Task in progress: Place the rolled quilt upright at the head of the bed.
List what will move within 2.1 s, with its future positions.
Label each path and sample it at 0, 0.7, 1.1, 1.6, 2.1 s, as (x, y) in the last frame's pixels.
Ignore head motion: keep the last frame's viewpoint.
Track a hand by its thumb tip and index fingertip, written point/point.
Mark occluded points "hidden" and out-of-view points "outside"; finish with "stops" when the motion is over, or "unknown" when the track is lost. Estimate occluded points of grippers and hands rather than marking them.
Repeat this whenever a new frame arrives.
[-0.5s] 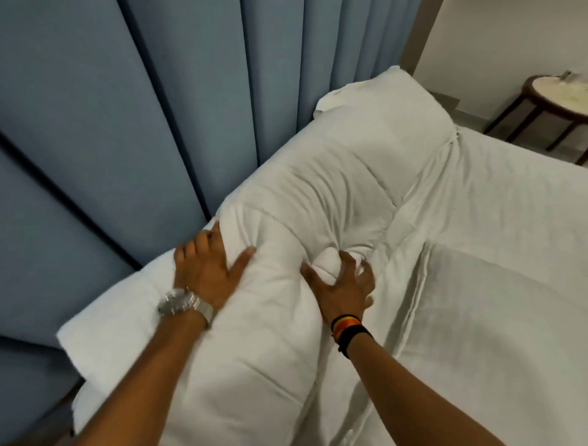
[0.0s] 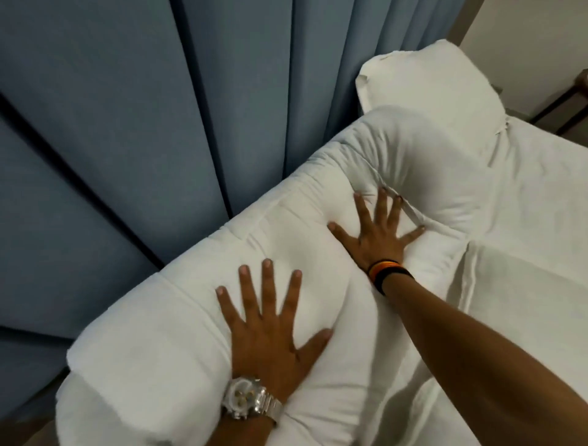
rolled white quilt: (276, 271) (291, 287) (291, 287) (291, 287) hidden
white striped pillow: (524, 340) (524, 340) outside outside (296, 227)
left hand: (323, 329)/(294, 272) (452, 435)/(413, 362) outside unknown
right hand: (332, 225)/(357, 196) (533, 388)/(569, 348) outside unknown

